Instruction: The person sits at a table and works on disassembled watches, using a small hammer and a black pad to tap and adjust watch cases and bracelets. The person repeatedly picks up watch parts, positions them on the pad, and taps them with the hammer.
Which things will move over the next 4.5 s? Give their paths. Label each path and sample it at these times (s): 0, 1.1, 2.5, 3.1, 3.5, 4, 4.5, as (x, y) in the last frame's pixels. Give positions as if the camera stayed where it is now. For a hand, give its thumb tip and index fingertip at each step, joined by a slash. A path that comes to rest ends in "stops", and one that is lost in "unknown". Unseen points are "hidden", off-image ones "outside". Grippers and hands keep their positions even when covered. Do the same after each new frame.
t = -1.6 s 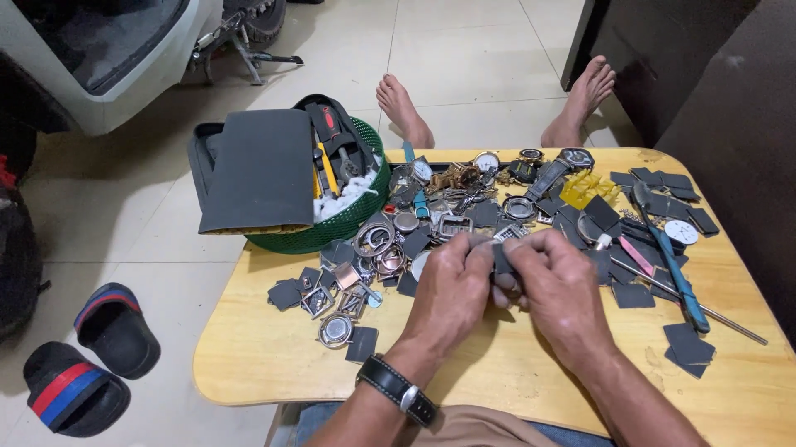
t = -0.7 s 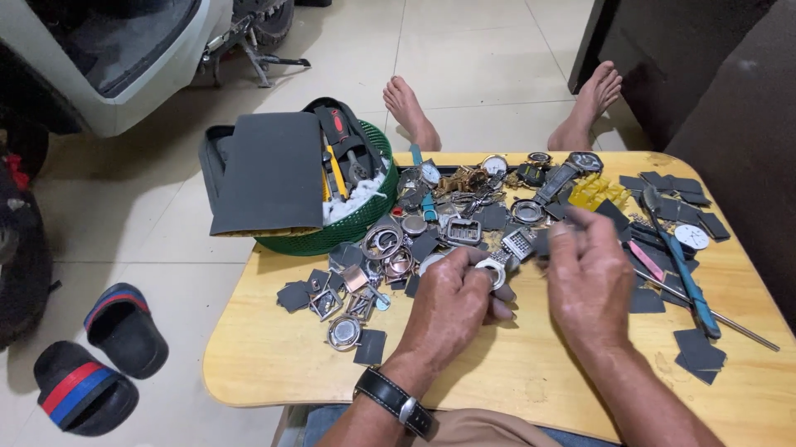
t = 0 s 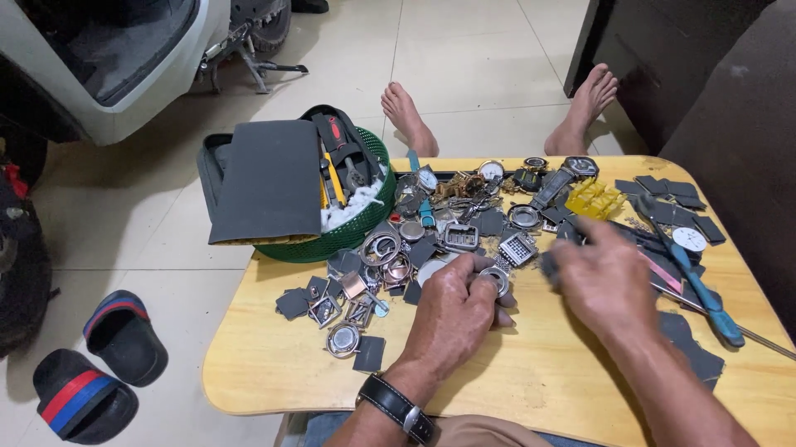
dark sandpaper scrap: hidden (420, 253) (420, 253) (420, 253) (427, 246) (421, 228) (347, 251)
left hand: (486, 282)/(500, 269) (486, 270)/(501, 272) (481, 280)/(490, 281) (476, 275)/(481, 258) (436, 257)/(418, 225) (407, 224)/(411, 224) (333, 255)/(334, 241)
right hand: (559, 250)/(582, 217) (495, 242)/(504, 232) (484, 265)/(485, 248) (499, 253)/(504, 232) (498, 246)/(503, 233) (495, 250)/(498, 235) (489, 253)/(495, 234)

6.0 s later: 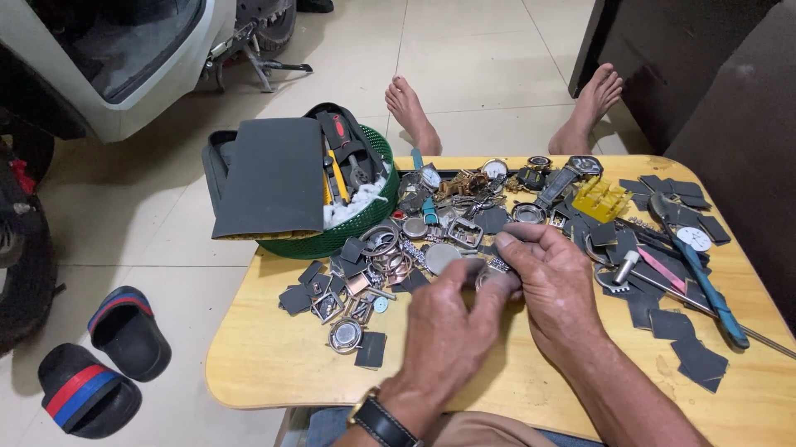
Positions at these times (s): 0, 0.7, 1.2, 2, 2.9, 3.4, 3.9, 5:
left hand: (502, 284)/(492, 272) (492, 287)/(506, 279) (491, 273)/(505, 274) (494, 279)/(506, 275) (490, 287)/(511, 277) (488, 290)/(504, 268) (488, 290)/(498, 267) (501, 285)/(502, 291)
right hand: (503, 247)/(505, 230) (489, 252)/(496, 231) (491, 257)/(500, 230) (489, 253)/(497, 234) (492, 262)/(499, 231) (495, 250)/(502, 231) stops

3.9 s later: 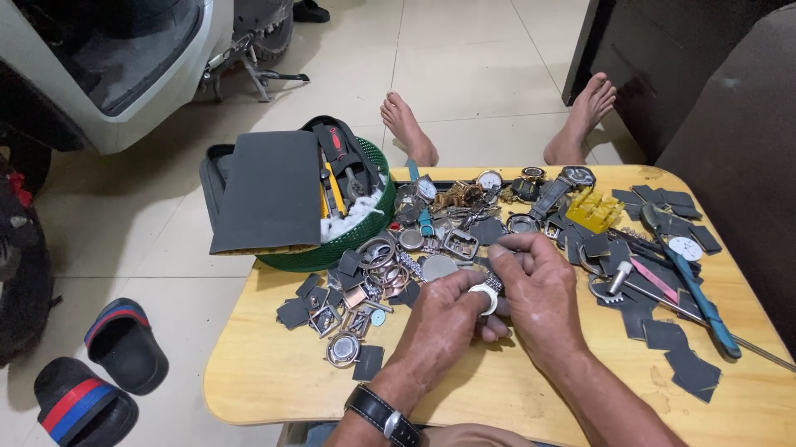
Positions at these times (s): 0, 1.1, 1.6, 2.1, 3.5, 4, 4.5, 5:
silver watch case with metal bracelet: (485, 298) (485, 295) (480, 292) (486, 296) (479, 313) (478, 313) (479, 309) (486, 305)
left hand: (485, 300)/(495, 277) (497, 296)/(498, 302) (499, 292)/(503, 295) (499, 303)/(506, 306) (480, 297)/(501, 297) (485, 295)/(502, 290) (494, 300)/(507, 282) (498, 296)/(518, 281)
right hand: (493, 257)/(496, 247) (491, 256)/(496, 241) (486, 264)/(494, 237) (493, 260)/(499, 244) (484, 274)/(497, 243) (482, 275)/(493, 243) (497, 261)/(508, 244) (492, 270)/(506, 237)

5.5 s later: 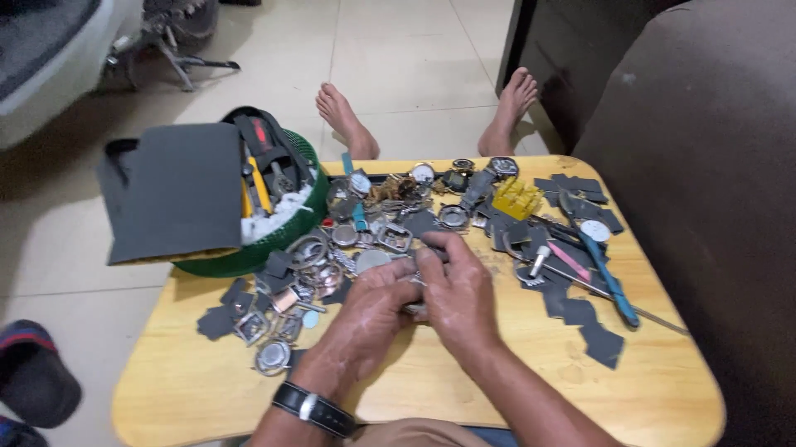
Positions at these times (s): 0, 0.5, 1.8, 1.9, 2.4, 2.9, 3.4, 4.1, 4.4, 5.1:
small metal hammer: (609, 293) (609, 293) (609, 293) (609, 293) (609, 293) (609, 293) (609, 293) (609, 293) (605, 296) (561, 299)
teal-handled brush: (602, 263) (602, 263) (602, 263) (602, 263) (602, 263) (602, 263) (602, 263) (602, 263) (596, 257) (582, 243)
left hand: (428, 288)/(442, 272) (427, 293)/(447, 270) (423, 293)/(441, 274) (429, 296)/(445, 276) (431, 281)/(441, 282) (432, 290)/(443, 289) (426, 283)/(443, 275) (418, 269)/(427, 276) stops
right hand: (421, 255)/(420, 237) (424, 253)/(428, 242) (415, 267)/(427, 237) (430, 254)/(437, 240) (423, 254)/(430, 235) (431, 248)/(440, 236) (424, 257)/(437, 231) (463, 233)/(455, 250) (557, 282)/(551, 253) (524, 287)/(529, 260)

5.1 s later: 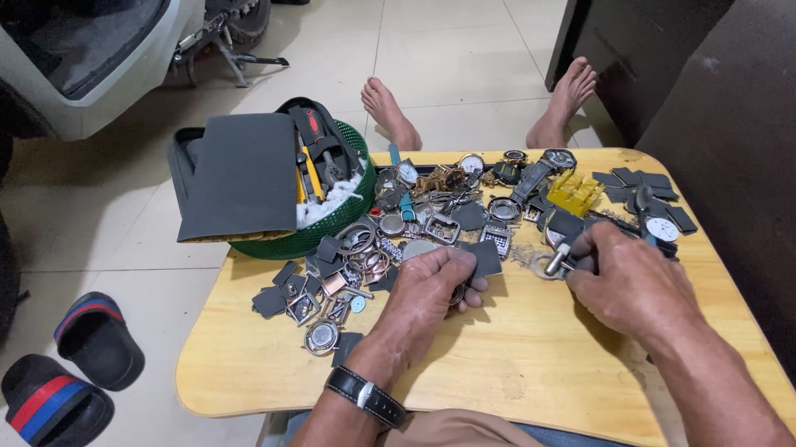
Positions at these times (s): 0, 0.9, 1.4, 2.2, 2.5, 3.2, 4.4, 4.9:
small metal hammer: (628, 296) (635, 264) (608, 286) stops
teal-handled brush: (648, 238) (659, 272) (665, 293) stops
pink tweezers: hidden (613, 248) (598, 268) stops
round steel case back: hidden hidden hidden hidden hidden (546, 249) (552, 188) (542, 200)
right hand: (577, 284)/(583, 256) (671, 237)/(663, 210) (633, 248)/(638, 243) (646, 231)/(650, 234) (672, 210)/(684, 204) (564, 238)/(577, 237) (560, 185)/(585, 179) (566, 229)/(567, 219)

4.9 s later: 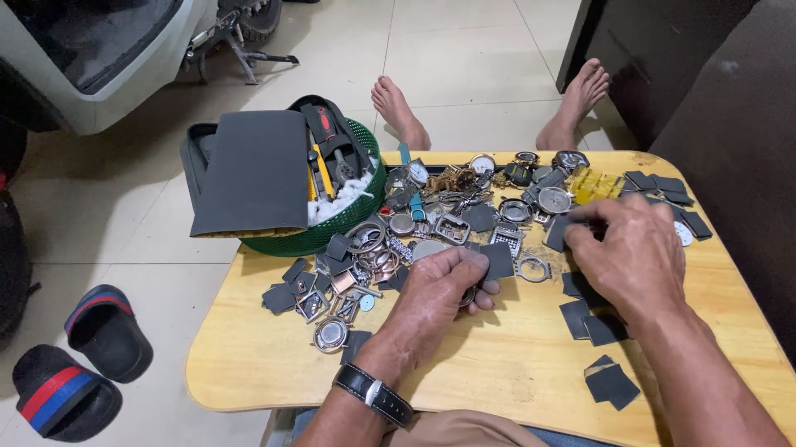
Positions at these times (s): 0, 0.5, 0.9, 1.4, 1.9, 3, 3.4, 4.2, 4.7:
silver watch case with metal bracelet: (470, 293) (467, 293) (468, 294) (475, 285) (479, 287) (485, 279) (481, 283) (482, 290) (475, 291)
left hand: (482, 263)/(492, 271) (480, 261)/(488, 269) (482, 262)/(488, 269) (481, 266)/(493, 266) (484, 278)/(498, 277) (480, 276)/(500, 289) (477, 279)/(497, 280) (480, 285)/(496, 279) (477, 279)/(494, 274)
right hand: (576, 231)/(577, 221) (518, 265)/(517, 265) (573, 220)/(564, 226) (503, 242)/(494, 248) (507, 240)/(509, 230) (498, 253)/(508, 229) (491, 255)/(504, 230) (497, 244)/(506, 228) (488, 259)/(502, 234)

